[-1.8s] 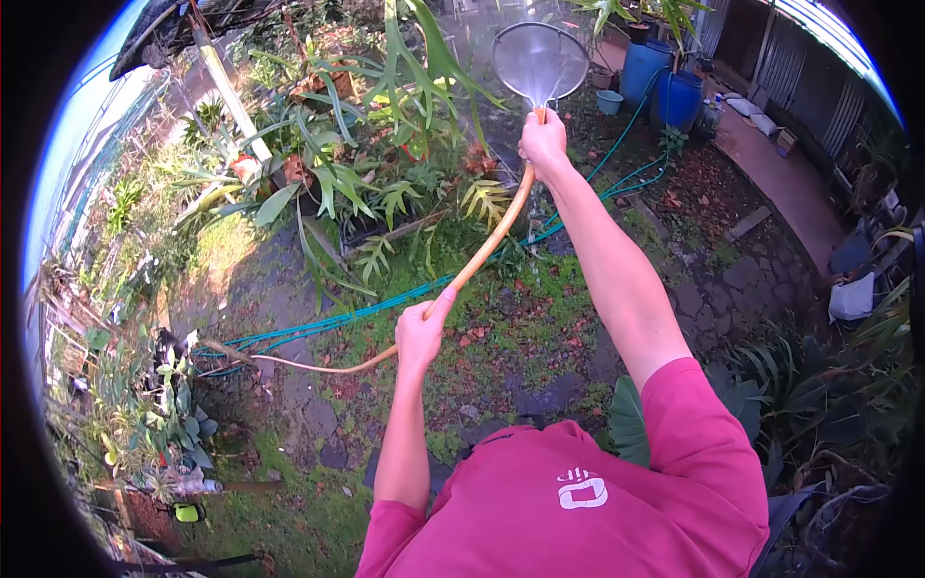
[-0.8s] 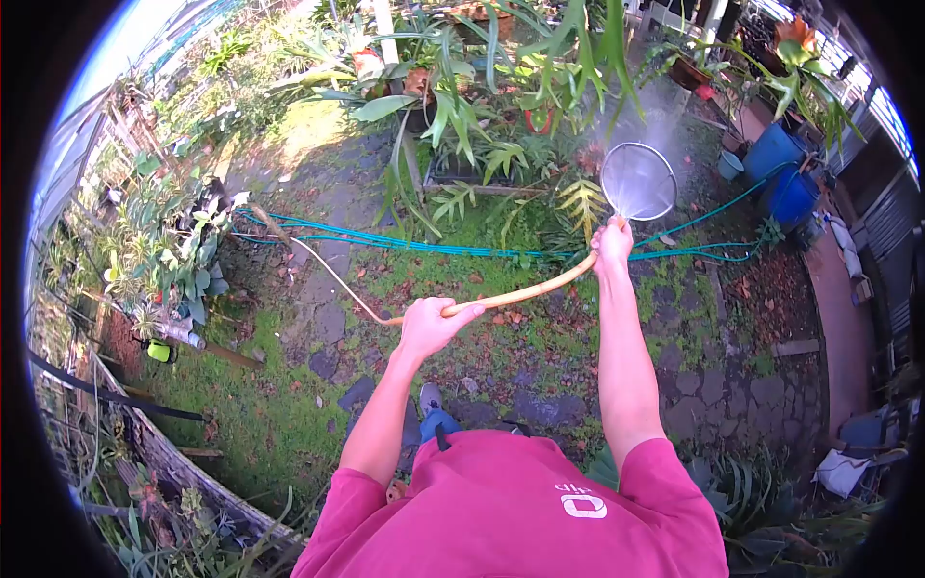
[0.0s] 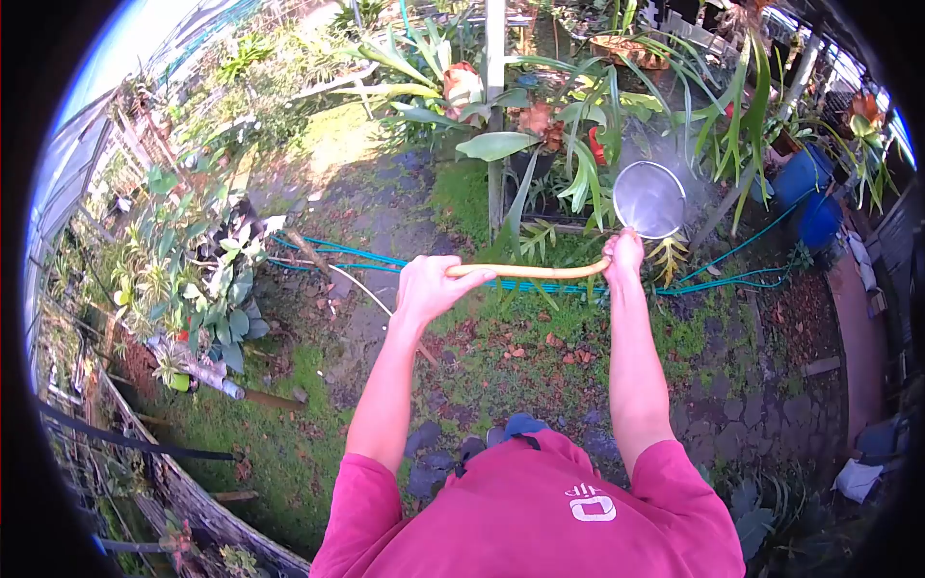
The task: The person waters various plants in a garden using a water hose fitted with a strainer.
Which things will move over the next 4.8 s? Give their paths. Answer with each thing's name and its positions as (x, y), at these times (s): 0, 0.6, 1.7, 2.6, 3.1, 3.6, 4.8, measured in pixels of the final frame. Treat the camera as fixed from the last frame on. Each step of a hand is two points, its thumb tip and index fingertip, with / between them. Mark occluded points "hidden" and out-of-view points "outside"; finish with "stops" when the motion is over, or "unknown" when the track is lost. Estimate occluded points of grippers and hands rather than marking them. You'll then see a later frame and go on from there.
orange garden hose: (538, 272) (511, 260) (556, 247) (394, 209) (413, 241) (398, 217) (365, 137)
round metal mesh strainer: (649, 199) (622, 184) (701, 90) (542, 136) (529, 208) (497, 183) (437, 157)
left hand: (488, 277)/(455, 287) (463, 275)/(441, 289) (469, 277)/(440, 295) (336, 221)/(325, 238) (358, 231)/(350, 242) (353, 207)/(342, 219) (330, 118)/(320, 120)
right hand: (625, 227)/(623, 229) (596, 214)/(598, 209) (681, 138)/(678, 139) (508, 158)/(511, 162) (505, 224)/(505, 226) (476, 200)/(477, 201) (426, 161)/(425, 160)

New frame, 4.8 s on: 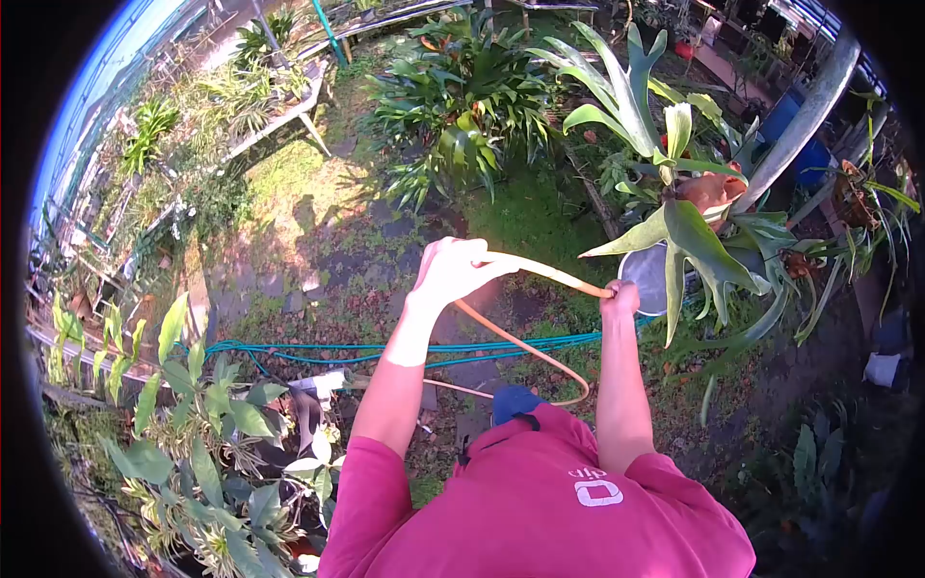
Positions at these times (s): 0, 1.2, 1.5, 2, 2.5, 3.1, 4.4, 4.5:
orange garden hose: (549, 272) (467, 140) (445, 139) (381, 131) (321, 153) (305, 118) (271, 148) (271, 148)
round metal mesh strainer: (650, 277) (574, 139) (554, 131) (486, 81) (400, 88) (352, 61) (306, 79) (297, 85)
left hand: (510, 270)/(472, 272) (427, 124)/(416, 128) (407, 123)/(403, 131) (351, 123)/(348, 128) (293, 145)/(293, 150) (283, 116)/(282, 124) (248, 144)/(253, 151) (247, 144)/(252, 151)
right hand: (625, 279)/(627, 279) (545, 147)/(545, 149) (525, 143)/(521, 145) (466, 114)/(462, 115) (391, 126)/(391, 127) (351, 87)/(351, 88) (310, 113)/(313, 111) (307, 115)/(310, 113)

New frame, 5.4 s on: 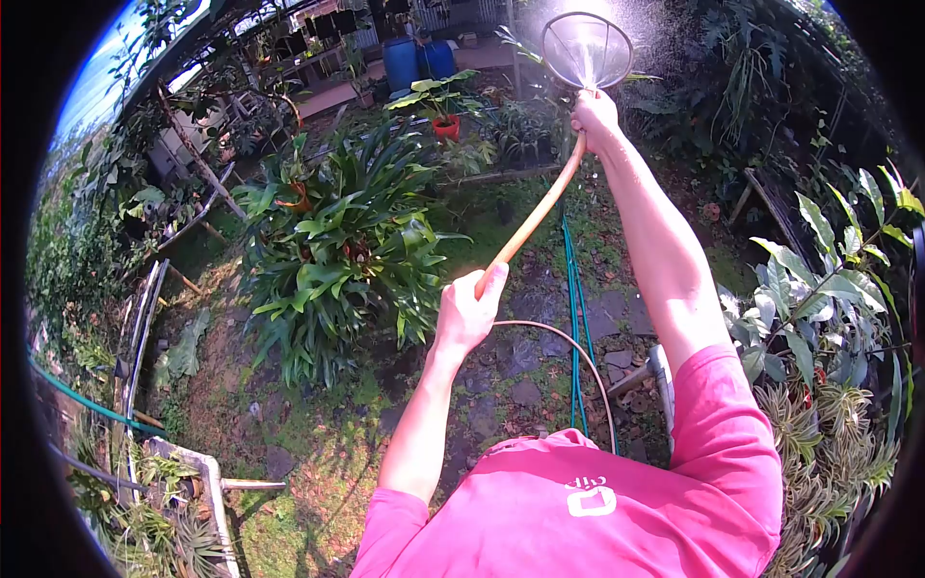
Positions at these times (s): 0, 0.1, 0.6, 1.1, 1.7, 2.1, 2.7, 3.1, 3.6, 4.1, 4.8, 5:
orange garden hose: (539, 212) (541, 213) (543, 217) (529, 210) (495, 162) (453, 120) (454, 113) (479, 115) (490, 122) (515, 163) (559, 227) (557, 232)
round metal mesh strainer: (587, 51) (585, 51) (572, 55) (550, 51) (536, 48) (484, 23) (493, 19) (506, 21) (540, 24) (560, 59) (594, 102) (590, 105)
left hand: (503, 267)/(485, 301) (505, 265)/(486, 301) (507, 271)/(488, 304) (493, 265)/(478, 299) (459, 201)/(448, 233) (416, 149)/(409, 176) (418, 142)/(412, 167) (442, 142)/(432, 168) (453, 147)/(440, 173) (463, 189)/(449, 212) (519, 262)/(501, 288) (513, 272)/(495, 299)
right hand: (580, 94)/(579, 96) (581, 93)/(580, 96) (575, 99)/(573, 102) (554, 94)/(551, 95) (530, 82)/(527, 83) (485, 52)/(485, 51) (487, 49)/(488, 48) (508, 50)/(506, 52) (532, 56)/(530, 57) (561, 89)/(558, 94) (597, 138)/(592, 143) (592, 142)/(588, 147)

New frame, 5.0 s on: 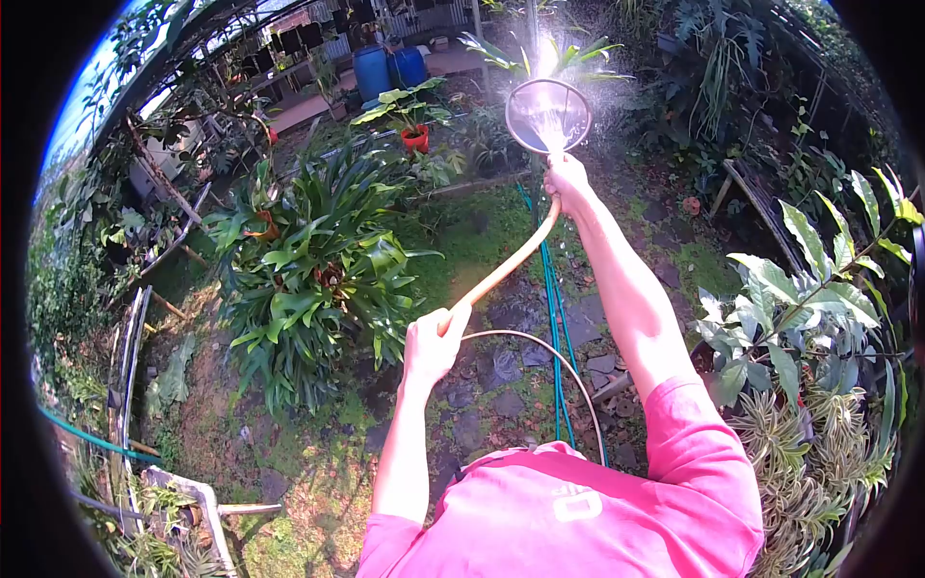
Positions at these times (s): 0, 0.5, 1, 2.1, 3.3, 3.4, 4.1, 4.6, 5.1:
orange garden hose: (513, 262) (465, 278) (488, 253) (619, 173) (644, 159) (646, 161) (599, 212) (602, 186) (642, 119)
round metal mesh strainer: (548, 116) (504, 123) (513, 119) (692, 85) (708, 67) (705, 68) (660, 125) (665, 113) (676, 66)
left hand: (464, 312)/(448, 339) (410, 330)/(397, 358) (434, 286)/(417, 313) (576, 184)/(556, 202) (613, 173)/(594, 190) (614, 176)/(595, 194) (560, 230)/(541, 247) (569, 198)/(551, 216) (627, 121)/(616, 134)
right hand: (551, 156)/(547, 161) (508, 161)/(504, 171) (525, 153)/(520, 162) (680, 114)/(678, 117) (697, 98)/(695, 100) (696, 98)/(694, 101) (650, 152)/(645, 157) (651, 135)/(649, 138) (667, 86)/(667, 87)

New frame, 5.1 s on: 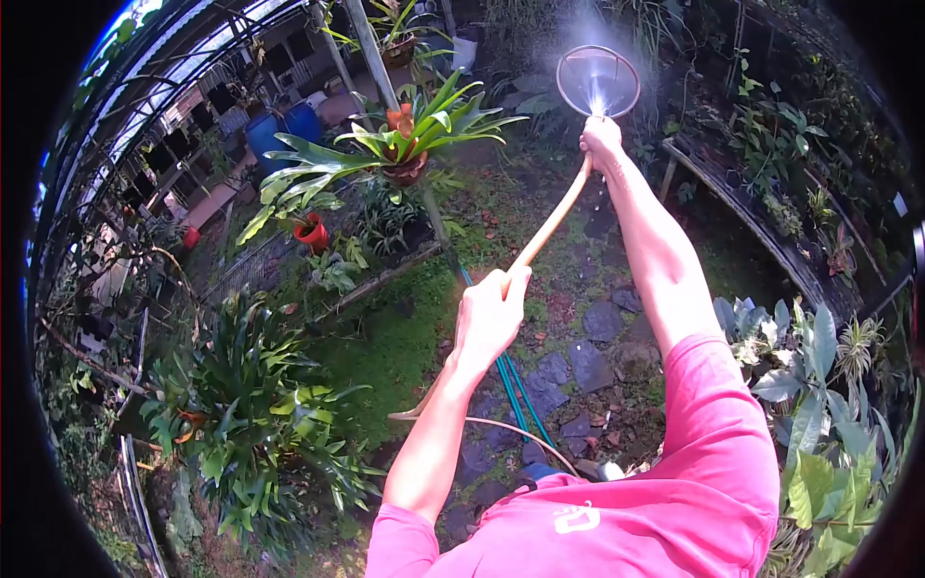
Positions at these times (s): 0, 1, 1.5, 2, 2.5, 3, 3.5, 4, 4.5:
orange garden hose: (555, 218) (554, 209) (542, 272) (372, 521) outside outside outside outside outside
round metal mesh strainer: (597, 82) (590, 77) (625, 142) (387, 376) (276, 509) (299, 569) outside outside outside
left hand: (523, 272)/(509, 299) (522, 261)/(509, 286) (496, 337)/(483, 355) (338, 560)/(338, 564) outside outside unknown
right hand: (587, 122)/(588, 122) (585, 110)/(583, 115) (601, 173)/(601, 174) (400, 415)/(399, 421) (315, 537)/(318, 541) outside outside outside outside

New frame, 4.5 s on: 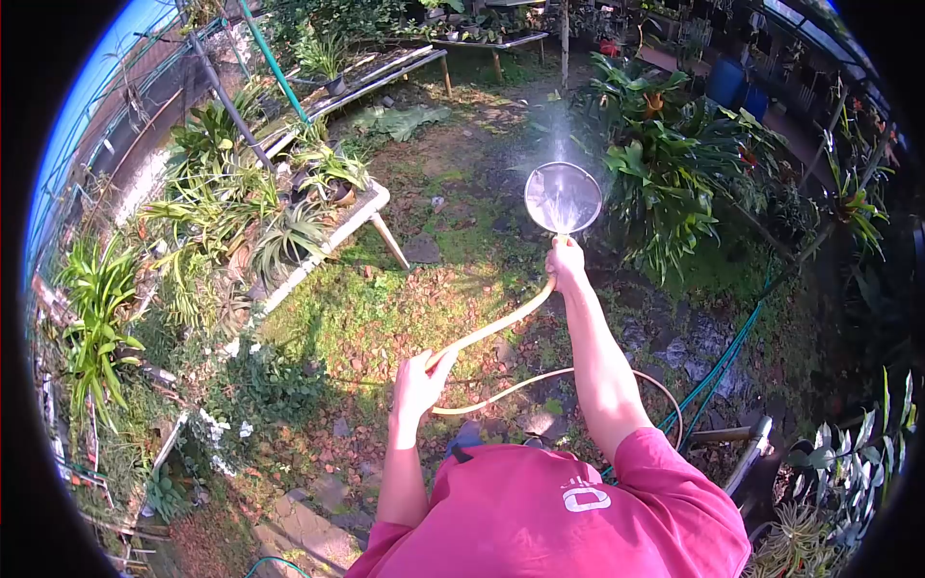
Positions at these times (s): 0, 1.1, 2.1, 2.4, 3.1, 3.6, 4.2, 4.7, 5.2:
orange garden hose: (500, 324) (386, 293) (459, 312) (485, 318) (501, 339) (472, 332) (437, 337) (431, 387) (414, 386)
round metal mesh strainer: (562, 198) (484, 190) (563, 189) (604, 209) (594, 216) (581, 220) (577, 266) (570, 311) (519, 297)
left hand: (450, 356)/(442, 363) (328, 310)/(318, 324) (407, 327)/(394, 337) (428, 335)/(410, 345) (447, 358)/(434, 365) (416, 352)/(404, 359) (377, 349)/(363, 356) (377, 383)/(361, 383) (361, 391)/(345, 397)
right hand: (558, 236)/(554, 240) (469, 227)/(468, 229) (543, 235)/(541, 234) (578, 247)/(574, 250) (578, 259)/(577, 262) (559, 257)/(557, 258) (544, 290)/(541, 292) (544, 344)/(539, 348) (498, 334)/(495, 333)

